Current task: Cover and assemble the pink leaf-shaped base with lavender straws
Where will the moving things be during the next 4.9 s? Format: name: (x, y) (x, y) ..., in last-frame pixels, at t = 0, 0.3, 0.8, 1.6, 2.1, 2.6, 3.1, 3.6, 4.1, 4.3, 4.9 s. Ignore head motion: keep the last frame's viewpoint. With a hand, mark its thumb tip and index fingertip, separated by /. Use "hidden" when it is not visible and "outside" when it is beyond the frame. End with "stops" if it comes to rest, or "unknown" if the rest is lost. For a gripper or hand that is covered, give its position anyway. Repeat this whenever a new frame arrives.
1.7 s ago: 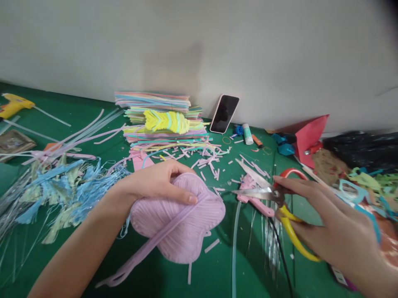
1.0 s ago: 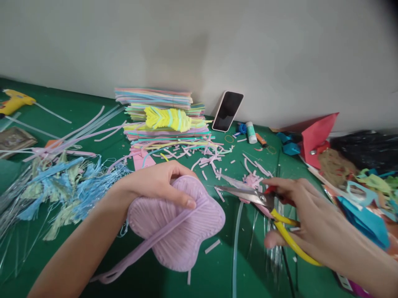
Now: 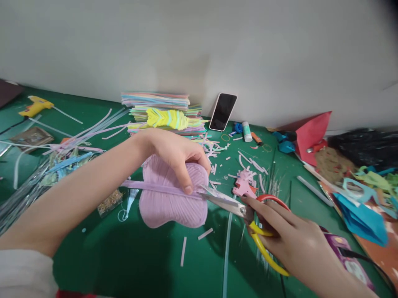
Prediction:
pink leaf-shaped base with lavender stem: (173, 193) (181, 191) (189, 193) (193, 195) (196, 195) (192, 200) (187, 198) (183, 189) (182, 187) (182, 187) (183, 171)
scissors with red and yellow handles: (250, 215) (253, 210) (264, 205) (264, 203) (267, 200) (268, 198) (253, 196) (235, 204) stops
left hand: (189, 197)/(200, 196) (200, 187)/(203, 184) (209, 174)/(211, 168) (212, 177)/(215, 167) (214, 178)/(215, 167) (212, 181)/(212, 169) (206, 180)/(201, 170) (198, 168)/(198, 164) (198, 168)/(199, 165) (198, 166)/(196, 162) (186, 144)/(183, 145)
right hand: (266, 220)/(248, 203) (265, 217)/(252, 197) (277, 212)/(263, 193) (273, 207)/(264, 193) (278, 204)/(268, 191) (281, 200)/(271, 189) (248, 201)/(252, 195) (225, 180)/(223, 177) (213, 154)/(210, 158) (233, 148)/(230, 164) (194, 180)/(192, 178)

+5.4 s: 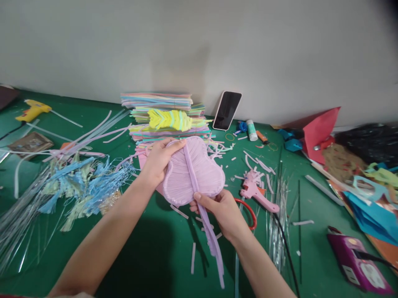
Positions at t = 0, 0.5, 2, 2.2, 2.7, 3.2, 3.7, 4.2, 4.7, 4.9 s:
pink leaf-shaped base with lavender stem: (192, 172) (195, 162) (206, 159) (206, 159) (208, 164) (209, 167) (199, 182) (199, 179) stops
left hand: (190, 142)/(182, 147) (197, 152)/(193, 148) (210, 168)/(204, 161) (208, 167)/(200, 157) (212, 173)/(208, 157) (210, 176)/(209, 161) (212, 165)/(206, 167) (208, 162)/(201, 164) (210, 160)/(204, 160) (210, 160)/(204, 163)
right hand: (193, 194)/(192, 198) (204, 184)/(194, 194) (204, 179)/(201, 178) (203, 179)/(199, 177) (222, 159)/(221, 155) (225, 157)/(219, 159) (217, 166)/(210, 169) (230, 164)/(222, 165) (212, 165)/(213, 164) (211, 166)/(212, 165)

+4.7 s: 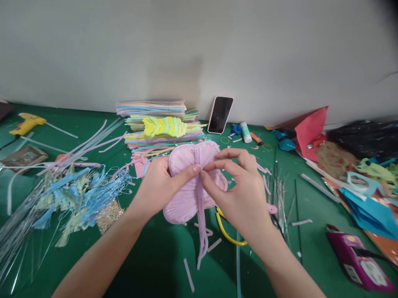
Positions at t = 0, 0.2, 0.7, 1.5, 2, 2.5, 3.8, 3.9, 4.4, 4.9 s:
pink leaf-shaped base with lavender stem: (195, 184) (195, 184) (194, 186) (196, 180) (197, 184) (197, 187) (201, 175) (202, 173) (197, 161) (197, 160)
scissors with red and yellow handles: (224, 223) (224, 223) (224, 223) (225, 216) (259, 198) (255, 198) (238, 201) (238, 204) (226, 205) (224, 204)
left hand: (203, 167)/(198, 166) (203, 167)/(198, 170) (206, 168)/(202, 171) (199, 163)/(195, 157) (201, 162)/(199, 161) (202, 162)/(200, 161) (198, 156)/(196, 151) (195, 155)/(194, 150) (188, 153)/(186, 143) (187, 152)/(184, 141)
right hand: (206, 171)/(207, 171) (205, 172)/(206, 172) (207, 177)/(208, 177) (233, 218)/(227, 201) (253, 204)/(259, 182) (261, 204)/(253, 184) (250, 210)/(242, 194) (248, 212)/(242, 196) (231, 214)/(230, 199) (230, 213)/(228, 198)

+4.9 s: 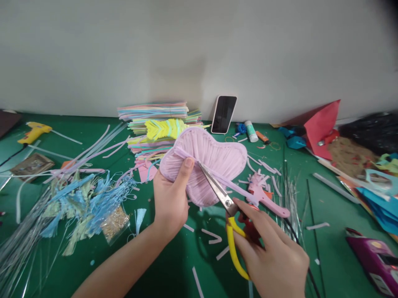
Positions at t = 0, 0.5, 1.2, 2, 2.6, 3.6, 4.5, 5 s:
pink leaf-shaped base with lavender stem: (203, 165) (204, 166) (207, 168) (204, 175) (203, 188) (202, 194) (202, 188) (200, 189)
scissors with red and yellow handles: (233, 210) (234, 206) (242, 203) (279, 213) (236, 224) (226, 228) (226, 228) (240, 219)
left hand: (192, 157)/(188, 145) (192, 157)/(189, 145) (195, 159)/(194, 150) (200, 159)/(195, 152) (200, 170)/(191, 150) (209, 175)/(200, 153) (206, 176)/(200, 157) (201, 168)/(196, 152)
right hand: (240, 221)/(237, 204) (242, 216)/(238, 201) (253, 211)/(246, 198) (253, 221)/(279, 191) (233, 211)/(238, 200) (217, 180)/(215, 180) (242, 207)/(248, 197) (241, 219)/(243, 198)

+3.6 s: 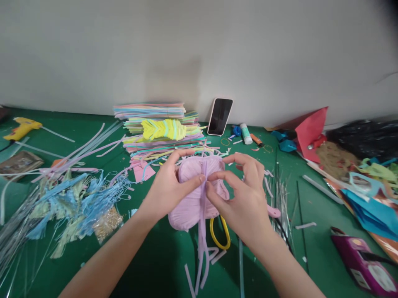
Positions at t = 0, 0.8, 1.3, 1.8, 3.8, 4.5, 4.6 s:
pink leaf-shaped base with lavender stem: (197, 195) (198, 189) (195, 190) (191, 200) (193, 203) (192, 198) (192, 199)
scissors with red and yellow handles: (220, 228) (220, 228) (234, 219) hidden (267, 211) (227, 212) (227, 212)
left hand: (205, 175)/(196, 154) (202, 177)/(196, 158) (197, 169)/(192, 153) (201, 179)/(194, 160) (202, 178)/(198, 160) (205, 181)/(200, 168) (205, 181)/(201, 169)
right hand: (212, 181)/(210, 180) (236, 207)/(242, 197) (234, 219)/(237, 198) unknown

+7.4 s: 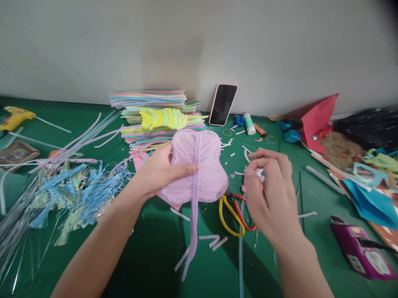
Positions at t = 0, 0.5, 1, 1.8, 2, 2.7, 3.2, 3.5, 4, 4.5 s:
pink leaf-shaped base with lavender stem: (195, 167) (193, 163) (202, 156) (193, 150) (186, 151) (172, 180) (172, 179) (172, 179) (173, 180) (159, 177)
left hand: (199, 169)/(192, 150) (196, 163)/(189, 147) (201, 169)/(198, 150) (195, 161)/(189, 144) (191, 162)/(181, 147) (192, 193)/(184, 186) (192, 193)/(190, 191) (191, 191)/(177, 172) (183, 189)/(175, 174) (157, 181)/(158, 165)
right hand: (249, 170)/(246, 174) (221, 183)/(212, 184) (211, 186)/(208, 181) (251, 177)/(243, 182) (221, 177)/(231, 175) (214, 185)/(219, 182) (220, 180)/(216, 180) (212, 179)/(216, 176) (230, 172)/(226, 172) (237, 216)/(233, 194)

